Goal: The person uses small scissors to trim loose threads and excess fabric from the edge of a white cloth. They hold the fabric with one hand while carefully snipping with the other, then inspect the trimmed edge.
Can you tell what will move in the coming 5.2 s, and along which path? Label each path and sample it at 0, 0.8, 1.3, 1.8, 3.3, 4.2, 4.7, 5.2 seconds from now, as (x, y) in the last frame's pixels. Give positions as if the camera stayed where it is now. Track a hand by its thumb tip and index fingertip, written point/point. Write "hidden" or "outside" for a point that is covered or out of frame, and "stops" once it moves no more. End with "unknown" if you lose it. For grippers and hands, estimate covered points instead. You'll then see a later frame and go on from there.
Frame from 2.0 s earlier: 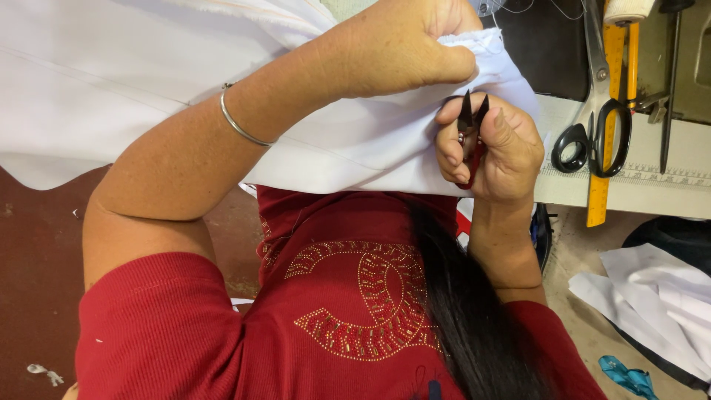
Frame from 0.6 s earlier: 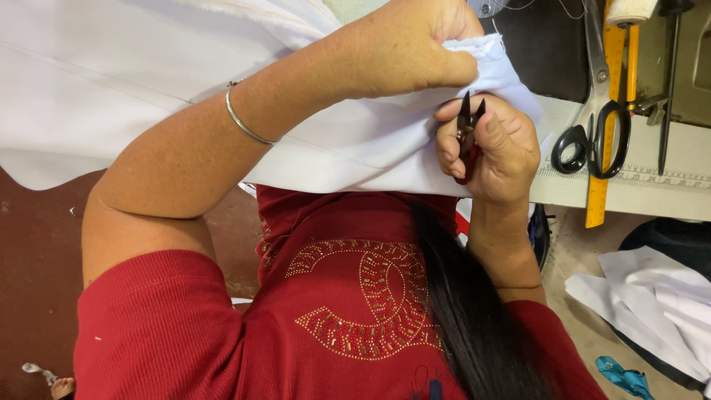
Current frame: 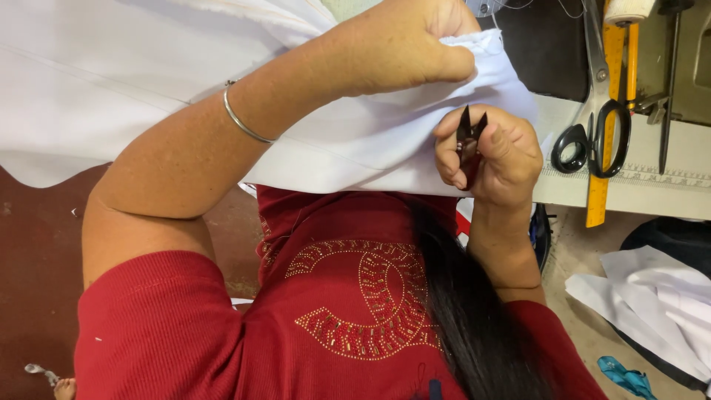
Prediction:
white cloth garment: (239, 80) (237, 81) (236, 77) (259, 113) (250, 93) (250, 89) stops
red-handled thread snips: (469, 146) (466, 140) (528, 143) (526, 148) (489, 128) stops
left hand: (459, 74)/(430, 64) (455, 80)/(450, 109) (447, 91)/(447, 80) (478, 201)/(456, 180) (484, 55)/(472, 92) (486, 56)/(473, 90) (484, 63)/(477, 101) (487, 60)/(481, 101)
right hand: (486, 128)/(440, 128) (483, 115)/(438, 119) (524, 136)/(522, 84) (490, 120)/(499, 127) (477, 110)/(465, 93) (484, 107)/(469, 87) stops

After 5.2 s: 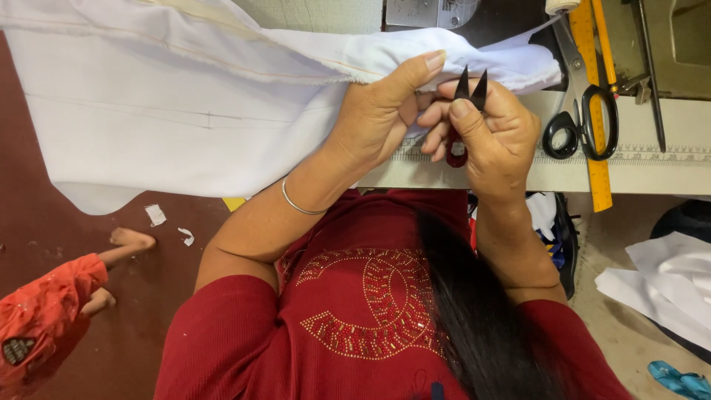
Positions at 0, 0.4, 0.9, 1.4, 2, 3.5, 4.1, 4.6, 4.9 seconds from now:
left hand: (442, 57)/(447, 93) (449, 74)/(452, 99) (450, 79)/(448, 104) (449, 83)/(439, 112) (450, 84)/(445, 108) (452, 84)/(438, 114) (447, 73)/(450, 107) (444, 73)/(438, 119) (445, 71)/(435, 116)

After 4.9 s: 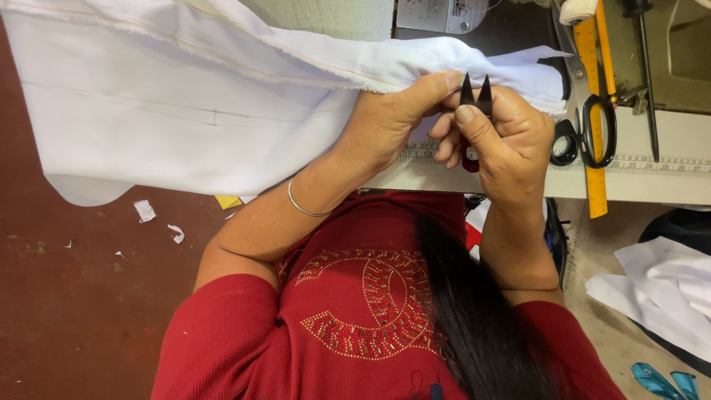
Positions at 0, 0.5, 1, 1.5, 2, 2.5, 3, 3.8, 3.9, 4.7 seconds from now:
white cloth garment: (258, 107) (258, 107) (259, 108) (259, 107) (260, 107) (259, 107) (259, 107) (259, 107) (259, 108) (257, 123)
red-handled thread snips: (473, 122) (475, 119) (474, 120) (475, 120) (474, 118) (481, 119) (472, 119) (500, 97) (499, 97) (508, 94)
left hand: (461, 77)/(448, 120) (462, 76)/(449, 118) (461, 76)/(449, 114) (466, 76)/(446, 123) (465, 74)/(447, 125) (463, 79)/(459, 112) (461, 72)/(449, 105) (459, 82)/(463, 99) (459, 83)/(464, 103) (430, 130)/(443, 127)
right hand: (460, 105)/(448, 104) (462, 101)/(448, 104) (461, 103)/(448, 100) (462, 103)/(448, 103) (463, 100)/(450, 106) (472, 102)/(456, 102) (463, 104)/(448, 106) (487, 99)/(500, 83) (484, 99)/(498, 81) (496, 100)/(504, 79)

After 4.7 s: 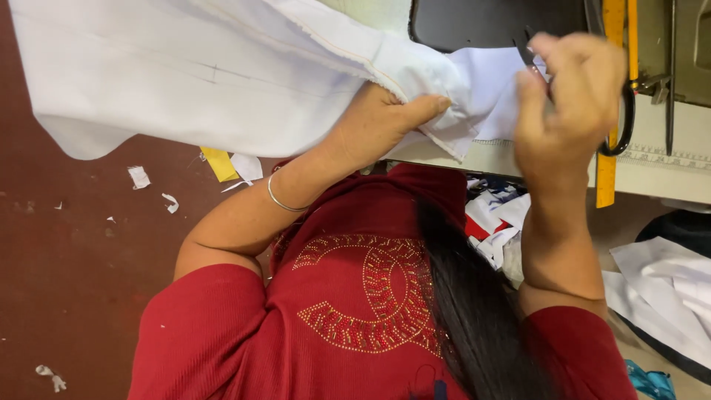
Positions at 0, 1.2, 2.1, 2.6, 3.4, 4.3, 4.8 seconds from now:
white cloth garment: (267, 78) (266, 86) (230, 66) (231, 75) (240, 71) (259, 96) (276, 105)
red-handled thread snips: (533, 64) (540, 128) stops
left hand: (447, 99)/(460, 99) (423, 106)/(397, 112) (406, 84)/(360, 92) (400, 81)/(423, 43) (378, 72)/(389, 70) (327, 58)/(344, 37) (352, 9)/(317, 7)
right hand: (518, 74)/(529, 52) (455, 118)/(447, 130) (466, 97)/(458, 98) (495, 79)/(485, 80) (517, 113)/(518, 116) (437, 77)/(424, 60) (449, 72)/(451, 86)

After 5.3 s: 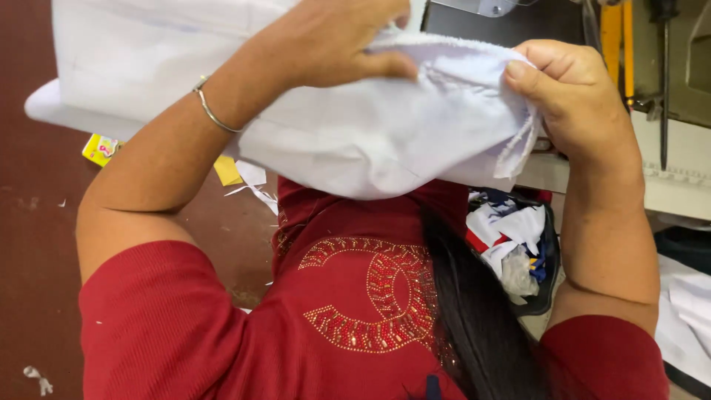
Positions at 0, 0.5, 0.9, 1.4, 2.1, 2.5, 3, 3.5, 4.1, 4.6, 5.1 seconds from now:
white cloth garment: (300, 106) (327, 102) (329, 107) (340, 104) (317, 105) (314, 106) (302, 105) (305, 108) (316, 118) stops
red-handled thread snips: (541, 144) (541, 144) (541, 144) (639, 134) (657, 144) stops
left hand: (411, 79)/(399, 31) (471, 74)/(473, 61) (478, 51)/(467, 41) (477, 45)/(480, 38) (491, 44)/(454, 45) (490, 50)/(450, 46) (487, 35)/(450, 40) (490, 40)/(462, 42) (475, 50)/(455, 52) (466, 47)/(452, 63) (476, 47)/(456, 56)
right hand: (503, 71)/(505, 94) (543, 68)/(537, 39) (567, 85)/(567, 66) (611, 137)/(624, 120) (499, 72)/(501, 63) (508, 55)/(500, 69) (507, 83)/(508, 69) (485, 61)/(488, 70) (463, 82)/(452, 92) (471, 67)/(460, 73) (454, 95)/(446, 99)

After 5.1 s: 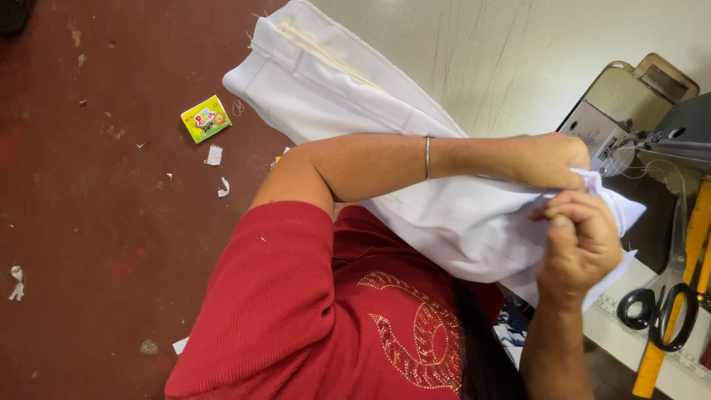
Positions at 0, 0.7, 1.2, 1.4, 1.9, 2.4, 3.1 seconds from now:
left hand: (579, 184)/(560, 184) (556, 213)/(568, 202) (537, 222)/(548, 217) (521, 222)/(532, 213) (518, 212)/(528, 211) (521, 223)/(533, 212) (471, 181)/(475, 172)
right hand: (561, 213)/(551, 212) (617, 234)/(610, 227) (579, 234)/(575, 229) (567, 239)/(560, 243) (588, 263)/(581, 260) (529, 234)/(554, 199) (551, 239)/(551, 227)

